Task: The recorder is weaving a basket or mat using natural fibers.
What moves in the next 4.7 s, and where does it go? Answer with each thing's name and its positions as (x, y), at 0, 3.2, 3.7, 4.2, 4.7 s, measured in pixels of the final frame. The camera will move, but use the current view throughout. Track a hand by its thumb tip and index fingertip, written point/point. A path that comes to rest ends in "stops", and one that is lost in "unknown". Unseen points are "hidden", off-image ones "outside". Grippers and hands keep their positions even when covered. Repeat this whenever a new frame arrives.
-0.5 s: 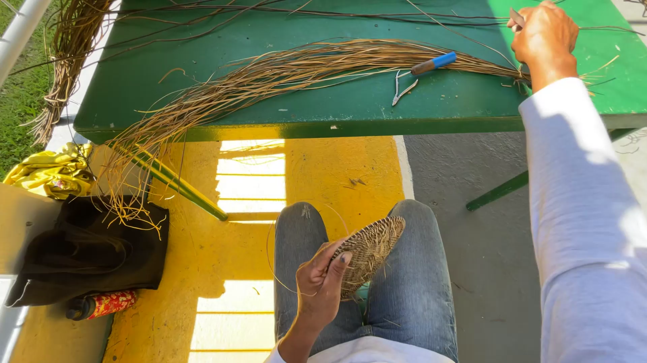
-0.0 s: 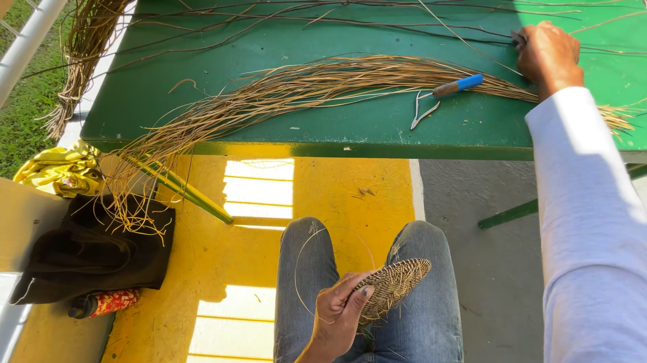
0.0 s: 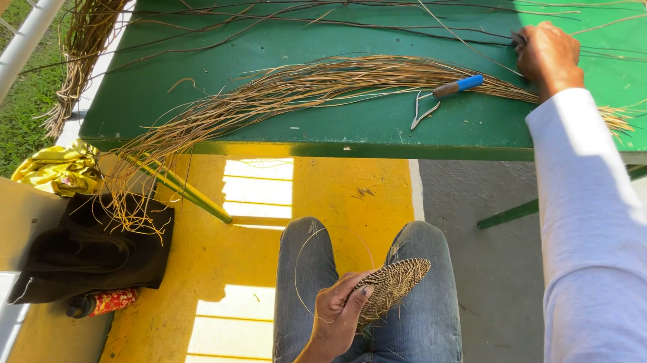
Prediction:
small woven basket: (392, 285) (386, 312) (363, 281) (386, 262) (407, 324)
knife with white-banded wooden handle: (519, 38) hidden hidden hidden (499, 273)
long dark fiber strand: (455, 30) hidden hidden hidden (460, 233)
thin pale weaving strand: (296, 264) (282, 305) (272, 288) (309, 276) outside
left hand: (370, 288)/(374, 273) (365, 284)/(367, 261) (342, 244)/(344, 227) (369, 245)/(366, 228) (404, 346)/(417, 325)

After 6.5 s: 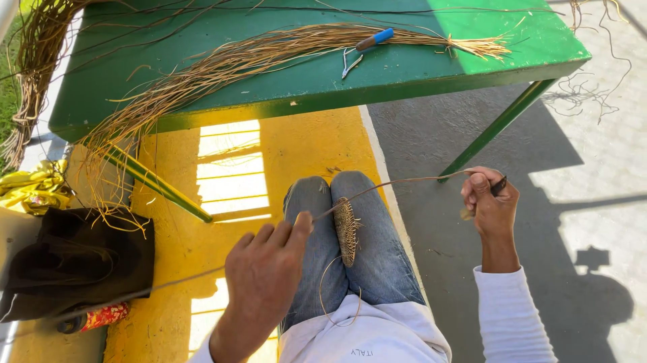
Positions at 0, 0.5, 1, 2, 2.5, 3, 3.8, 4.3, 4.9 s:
knife with white-banded wooden handle: (485, 198) (424, 196) (403, 206) (394, 210) (392, 214) (387, 216) (397, 199) (393, 208) (392, 206)
long dark fiber strand: (354, 196) (366, 217) (366, 224) (355, 221) (355, 218) (351, 219) (353, 219) (359, 224) (361, 230)
left hand: (307, 239)/(308, 218) (351, 240)/(349, 230) (364, 232)/(380, 240) (354, 227)/(365, 233) (351, 231)/(353, 220) (349, 229)/(351, 218) (351, 228)/(361, 227) (356, 236)/(368, 238) (356, 242)/(367, 249)
right hand: (476, 176)/(468, 173) (404, 190)/(394, 191) (391, 201)/(377, 194) (378, 193)/(364, 196) (368, 201)/(358, 199) (365, 200)/(354, 193) (371, 191)/(363, 193) (373, 199)/(359, 198) (378, 196)/(366, 198)

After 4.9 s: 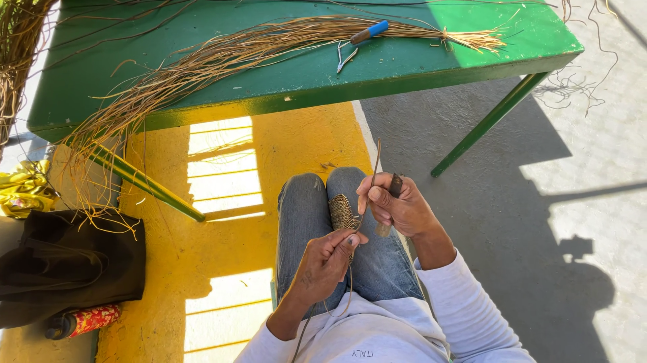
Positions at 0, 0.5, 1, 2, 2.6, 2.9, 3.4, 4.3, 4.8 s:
knife with white-banded wooden handle: (391, 200) (399, 188) (389, 204) (398, 203) (399, 187) (386, 194) (397, 189) (378, 204) (380, 196)
long dark fiber strand: (360, 224) (351, 220) (357, 221) (357, 205) (348, 195) (355, 199) (356, 204) (342, 215) (349, 213)
left hand: (355, 237)/(366, 243) (345, 238)/(352, 243) (352, 236)/(363, 245) (362, 218)/(365, 214) (348, 201)/(358, 203) (352, 209)/(361, 210) (354, 216)/(360, 218) (343, 220)/(353, 221) (346, 221)/(356, 220)
right hand: (377, 189)/(365, 192) (390, 177)/(378, 174) (372, 203)/(358, 198) (376, 192)/(366, 199) (390, 192)/(383, 183) (368, 196)/(378, 165) (377, 193)/(381, 170) (363, 207)/(365, 178) (366, 201)/(369, 182)

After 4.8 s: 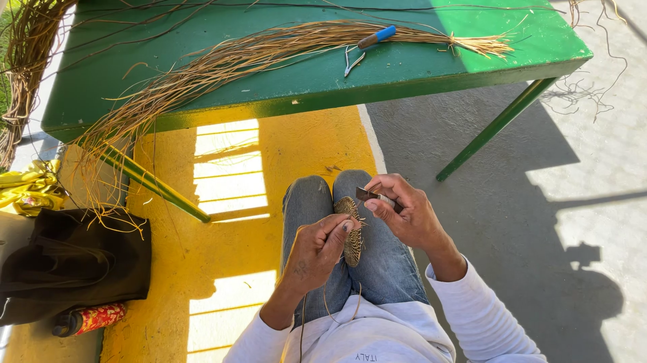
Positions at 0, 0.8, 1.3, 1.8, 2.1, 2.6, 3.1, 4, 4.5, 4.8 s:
small woven basket: (352, 238) (352, 238) (352, 238) (352, 238) (352, 238) (352, 238) (352, 238) (352, 238) (355, 207) (346, 196)
knife with white-banded wooden handle: (383, 201) (389, 190) (409, 121) (389, 60) (393, 54) stops
long dark fiber strand: (352, 217) (350, 212) (335, 223) (261, 274) (264, 183) (332, 186) (337, 195) (311, 196) (304, 204) (289, 201)
thin pale weaving strand: (326, 300) (326, 300) (326, 300) (326, 300) (326, 300) (326, 300) (326, 300) (326, 300) (353, 267) (382, 240)
left hand: (349, 225)/(358, 224) (343, 226)/(352, 227) (332, 229)/(343, 227) (299, 206)/(310, 206) (276, 184)/(285, 183) (330, 196)/(330, 184) (336, 205)/(335, 191) (311, 204)/(312, 191) (313, 205)/(319, 191) (299, 204)/(300, 198)
right hand: (369, 205)/(372, 186) (390, 181)/(389, 166) (400, 123)/(406, 107) (383, 63)/(377, 52) (391, 61)/(399, 38) (345, 171)/(335, 172) (349, 175)/(342, 174) (372, 259)/(379, 247) (358, 235)/(365, 223) (373, 203)/(373, 191)

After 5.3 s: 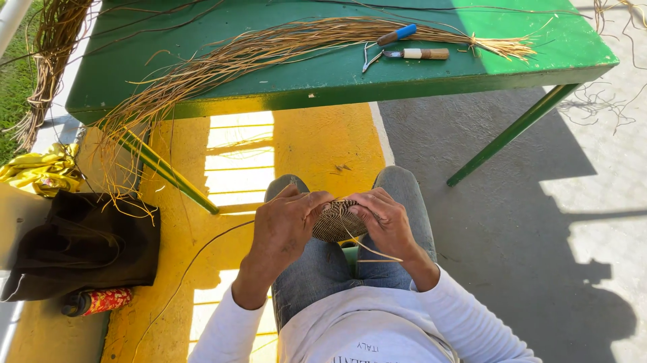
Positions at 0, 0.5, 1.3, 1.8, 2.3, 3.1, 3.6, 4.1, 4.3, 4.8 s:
small woven basket: (338, 221) (333, 213) (343, 211) (332, 213) (348, 213) (346, 215) (340, 216) (324, 216) (321, 216) (344, 208)
long dark fiber strand: (200, 250) (182, 241) (179, 239) (179, 246) (183, 249) (185, 254) (185, 251) (181, 246) stops
thin pale weaving strand: (369, 249) (358, 247) (399, 208) (377, 186) (376, 198) (371, 204) (356, 203) (342, 167) (326, 163) (323, 207)
left hand: (324, 206)/(329, 194) (320, 201)/(320, 193) (319, 198)/(318, 191) (322, 197)/(321, 192) (327, 201)/(324, 194) (332, 208)/(328, 200) (329, 205)/(325, 198) (320, 193)/(319, 191) stops
right hand: (354, 208)/(350, 197) (343, 206)/(339, 194) (461, 198)/(438, 190) (341, 211)/(340, 199) (392, 161)/(391, 146) (347, 181)/(346, 174) (336, 192)/(332, 193) (326, 209)/(327, 200) (322, 203)/(323, 196) (317, 264)/(315, 256)

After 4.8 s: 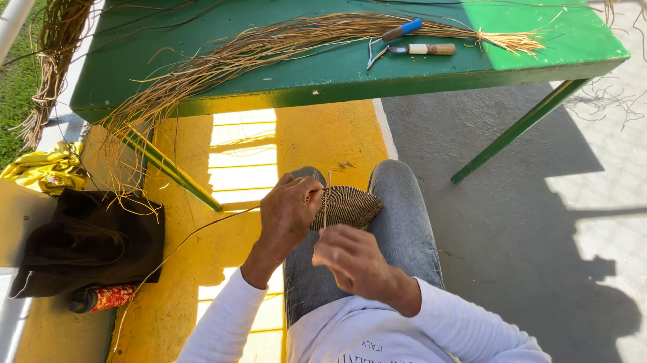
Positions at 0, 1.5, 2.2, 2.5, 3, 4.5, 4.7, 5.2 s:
long dark fiber strand: (182, 243) (190, 257) (190, 260) (192, 252) (189, 256) (193, 257) (193, 256) (197, 265)
thin pale weaving strand: (326, 207) (356, 203) (359, 203) (353, 197) (345, 170) (332, 181) (328, 247) (361, 218)
left hand: (321, 191)/(318, 190) (323, 203)/(322, 191) (328, 204)/(326, 194) (323, 205)/(324, 192) (328, 203)/(328, 195) (332, 201)/(337, 184) (330, 200)/(335, 182) (330, 208)/(331, 195)
right hand: (320, 263)/(318, 256) (336, 182)/(333, 175) (335, 190)/(332, 194) (335, 187)/(334, 186) (339, 190)/(337, 187) (338, 230)/(336, 222) (326, 314)/(333, 310) (368, 183)/(364, 172)

